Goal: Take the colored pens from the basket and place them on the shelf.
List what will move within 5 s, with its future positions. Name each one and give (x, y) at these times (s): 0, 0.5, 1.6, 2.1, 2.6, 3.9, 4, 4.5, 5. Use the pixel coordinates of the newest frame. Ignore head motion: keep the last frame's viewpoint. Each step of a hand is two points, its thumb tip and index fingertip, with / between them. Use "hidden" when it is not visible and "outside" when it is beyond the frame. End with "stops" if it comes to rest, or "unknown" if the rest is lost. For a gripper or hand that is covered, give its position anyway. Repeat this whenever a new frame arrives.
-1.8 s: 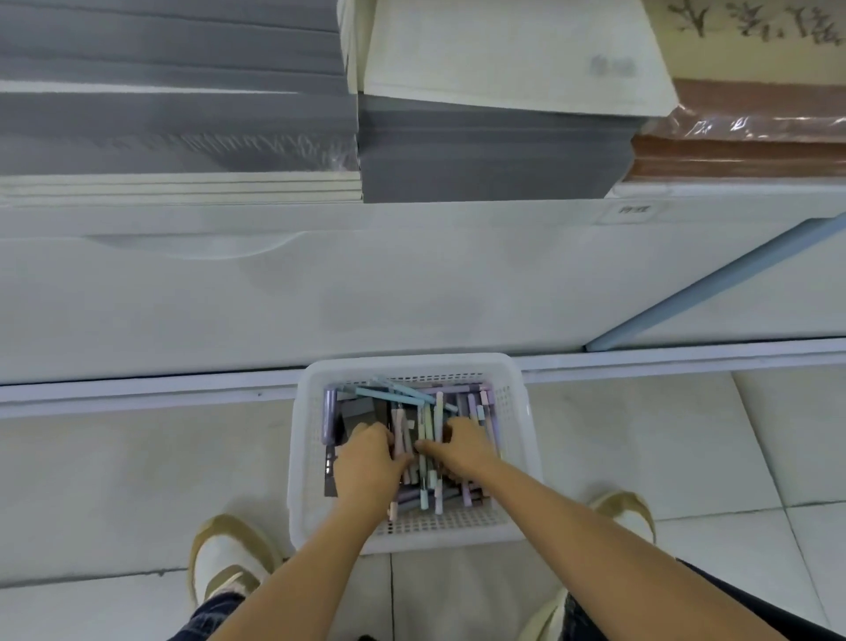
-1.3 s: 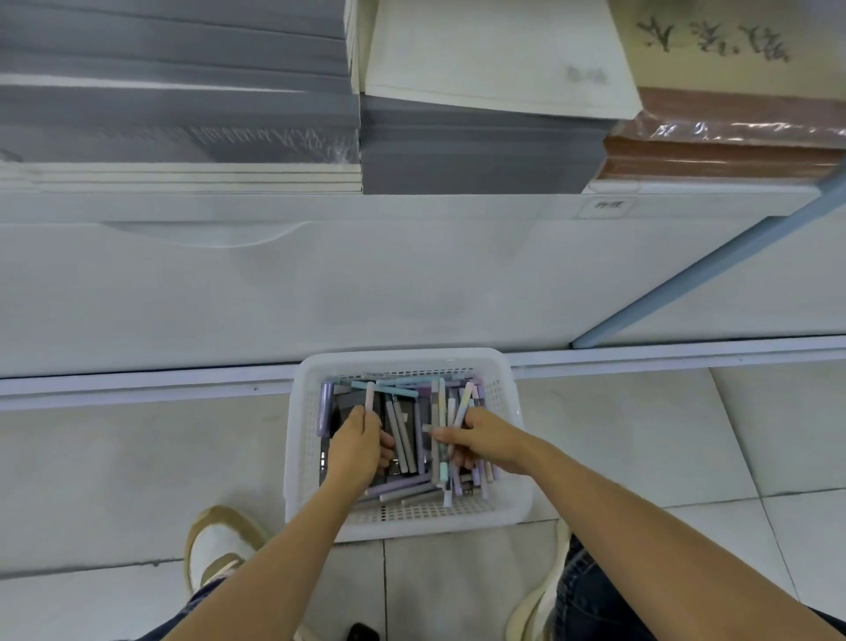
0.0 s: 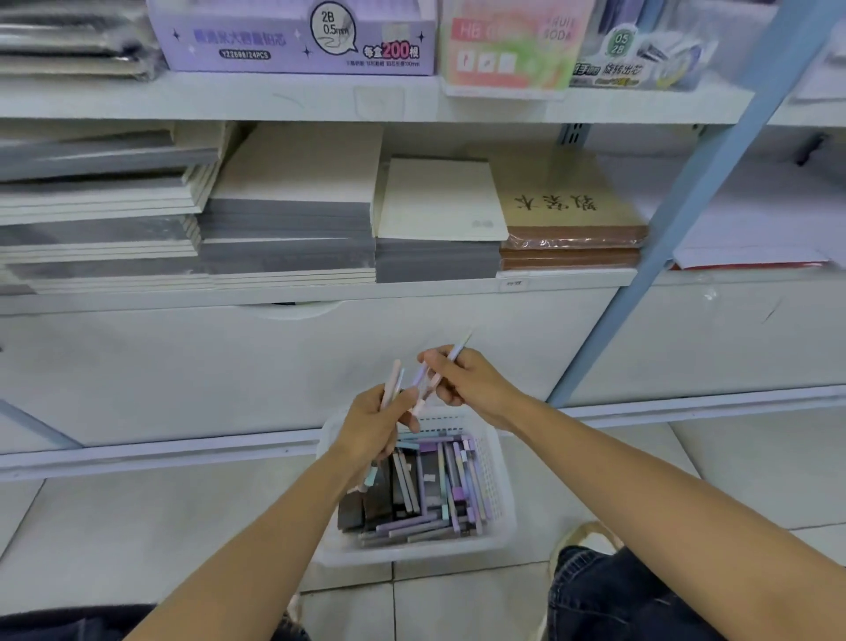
pale pink pen: (440, 374) (428, 394) outside outside outside hidden hidden outside outside
blue-lilac gradient pen: (418, 378) (402, 349) outside outside outside outside outside outside outside
mint green pen: (379, 456) hidden outside outside outside outside outside outside outside
beige-pink pen: (387, 397) (378, 362) outside outside outside outside outside outside outside
left hand: (415, 385)/(409, 408) (414, 364)/(395, 383) outside outside outside outside outside outside outside
right hand: (427, 354)/(421, 373) (413, 416)/(411, 424) outside outside outside outside outside outside outside

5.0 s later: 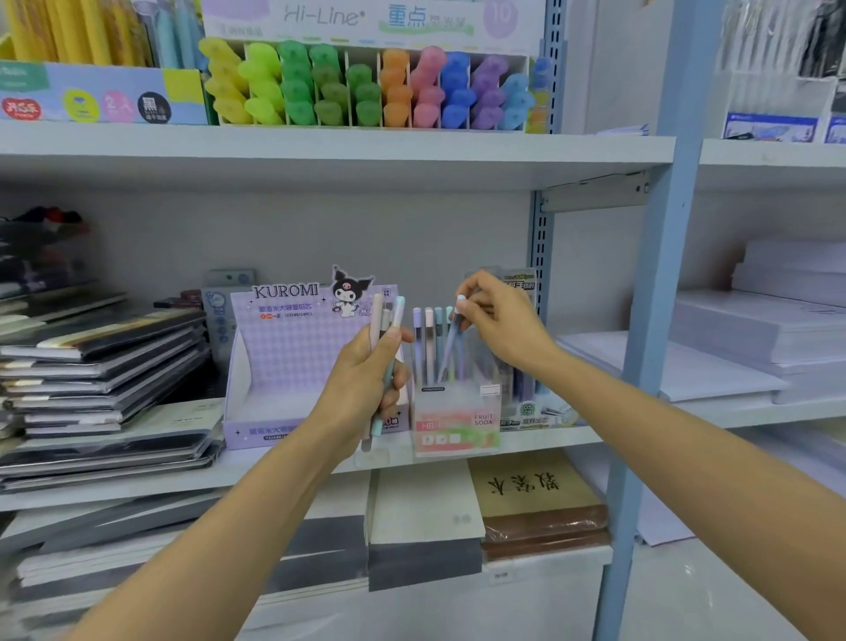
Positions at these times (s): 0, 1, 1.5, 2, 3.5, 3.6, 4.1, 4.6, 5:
mint green pen: (389, 363) (415, 349) (400, 310) (458, 332) (457, 352) stops
grey pen with white cap: hidden (402, 333) (338, 330) (399, 316) (411, 343) (419, 343) (493, 304) (470, 341) (465, 345)
beige-pink pen: (373, 357) (387, 354) (330, 338) (389, 316) (402, 343) (411, 341) (406, 324) (404, 338) (412, 341)
left hand: (395, 325)/(413, 338) (413, 319)/(432, 338) (381, 296)/(377, 299) (445, 302)/(442, 310) (416, 334)/(438, 350) (426, 328)/(449, 347) (402, 335)/(421, 348) (401, 347)/(421, 358) (406, 350)/(416, 359)
right hand: (461, 299)/(459, 303) (438, 295)/(432, 288) (457, 355)/(459, 347) (438, 275)/(423, 268) (442, 289)/(432, 281) (432, 300)/(422, 292) (514, 258)/(504, 264) (474, 308)/(465, 308) (470, 312)/(465, 307)

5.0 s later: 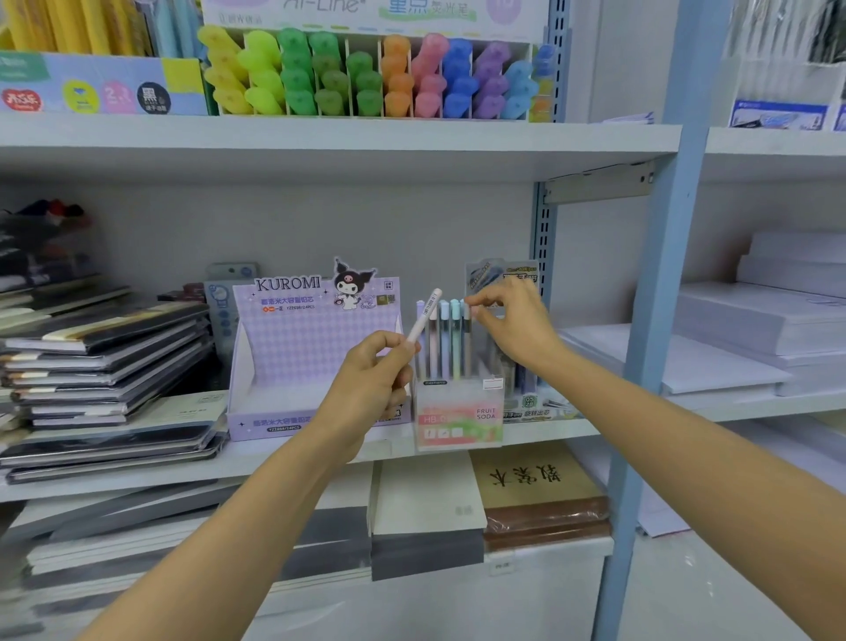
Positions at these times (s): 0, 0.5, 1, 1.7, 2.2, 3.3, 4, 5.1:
beige-pink pen: (414, 334) (421, 336) (429, 325) (434, 340) (424, 351) hidden hidden hidden
left hand: (408, 343)/(418, 352) (421, 353)/(417, 340) (423, 307)/(431, 287) (421, 444)/(432, 367) (417, 446)/(429, 366) outside outside outside
right hand: (472, 306)/(467, 301) (468, 303)/(459, 296) (441, 278)/(423, 253) (446, 303)/(444, 301) (425, 314)/(425, 307) outside outside outside

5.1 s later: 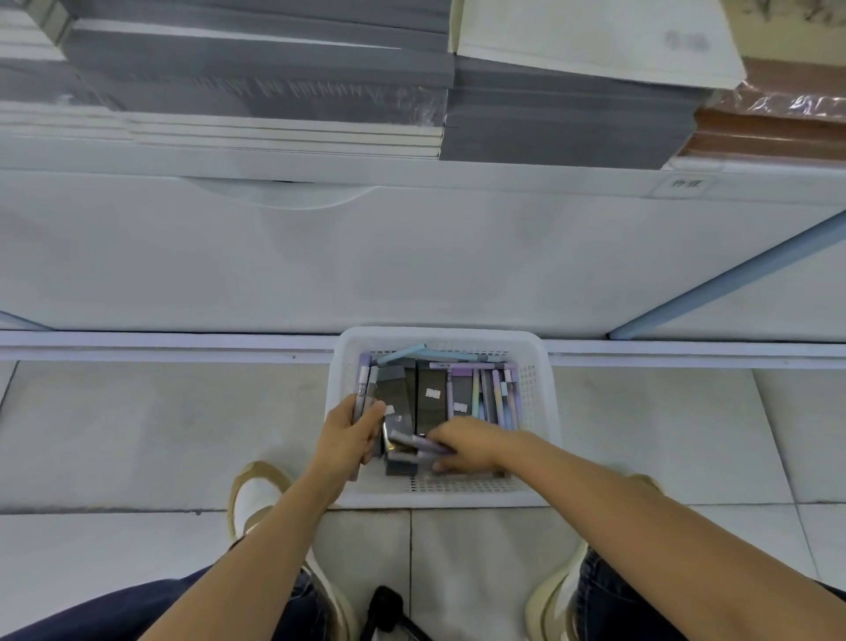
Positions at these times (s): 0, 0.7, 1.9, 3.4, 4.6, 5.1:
purple pen: (423, 444) (442, 374) (517, 265) hidden hidden hidden
left hand: (382, 405)/(379, 416) (446, 365)/(444, 379) outside/(408, 128) unknown
right hand: (432, 465)/(436, 461) (424, 345)/(427, 363) (555, 313)/(506, 282) unknown

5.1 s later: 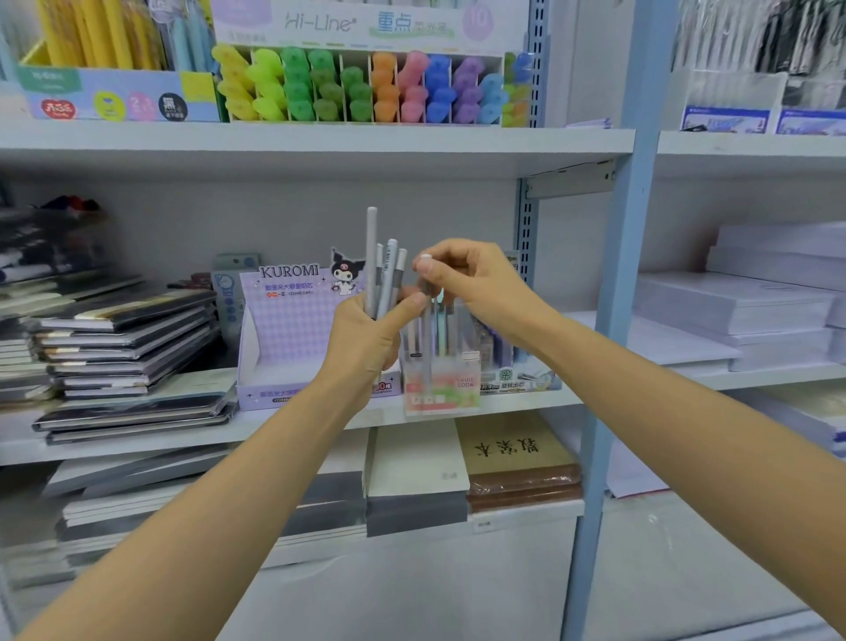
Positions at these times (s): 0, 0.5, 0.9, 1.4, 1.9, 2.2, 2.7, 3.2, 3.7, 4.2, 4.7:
grey pen with white cap: (426, 321) (446, 310) (438, 317) hidden hidden hidden hidden hidden hidden hidden hidden
grey pen with white cap: (394, 297) (383, 320) (388, 335) (398, 336) (458, 292) (459, 310) (450, 313) (443, 319) hidden hidden hidden
grey pen with white cap: (370, 284) (365, 314) (367, 322) (379, 323) (358, 328) (357, 316) (360, 324) (372, 329) (407, 325) (392, 310) (445, 295)
grey pen with white cap: (385, 291) (375, 323) (380, 328) (389, 326) (368, 328) (384, 325) (383, 329) (390, 338) (371, 330) (349, 319) (394, 312)
grey pen with white cap: (377, 297) hidden hidden hidden (376, 328) (378, 325) (377, 333) (384, 338) (401, 335) (346, 328) (390, 316)
left hand: (416, 291)/(414, 301) (382, 297)/(402, 316) (387, 307)/(411, 321) (399, 309)/(421, 326) (380, 308)/(405, 327) (380, 303)/(410, 323) (384, 318)/(411, 330) (394, 326)/(416, 345) (417, 344)/(425, 362) (386, 295)/(392, 305) (410, 309)/(421, 318)
right hand: (420, 265)/(414, 269) (454, 270)/(451, 275) (436, 287)/(440, 282) (411, 283)/(404, 287) (489, 243)/(481, 248) (474, 275)/(467, 278) (451, 279)/(446, 284) (441, 289)/(441, 286) (417, 281)/(416, 288) (427, 340)/(430, 340) (451, 242)/(446, 241)

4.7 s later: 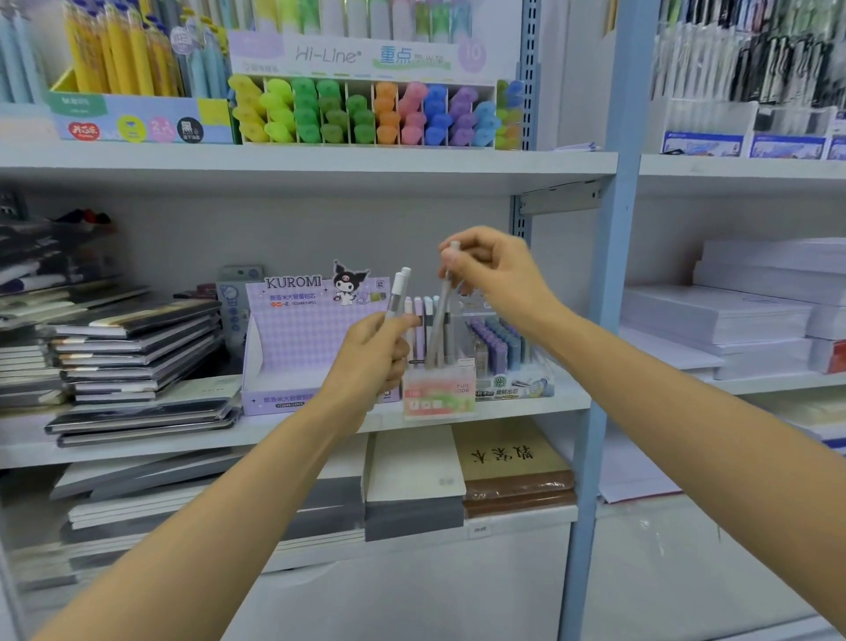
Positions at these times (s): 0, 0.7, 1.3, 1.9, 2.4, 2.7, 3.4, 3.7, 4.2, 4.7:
grey pen with white cap: (442, 304) (456, 325) (453, 325) (447, 338) (447, 338) hidden hidden hidden hidden hidden
grey pen with white cap: (394, 320) (393, 336) (398, 336) (397, 334) (381, 310) (372, 320) (421, 283) (419, 320) (410, 332) hidden
grey pen with white cap: (390, 324) (385, 342) (389, 341) (388, 340) (320, 325) (306, 314) (354, 316) (365, 319) (366, 326) (397, 320)
left hand: (409, 317)/(420, 326) (396, 330)/(415, 345) (401, 335)/(420, 347) (401, 333)/(419, 348) (367, 318)/(364, 327) (350, 300)/(348, 306) (353, 315)/(379, 317) (363, 316)/(385, 318) (367, 332)/(384, 334) (398, 329)/(413, 332)
right hand: (448, 255)/(443, 254) (454, 296)/(453, 296) (452, 292)/(458, 289) (432, 276)/(425, 268) (436, 294)/(434, 294) (413, 343)/(411, 351) (443, 236)/(442, 242) (431, 282)/(432, 285) (409, 305)/(414, 300) (408, 284)/(397, 279)

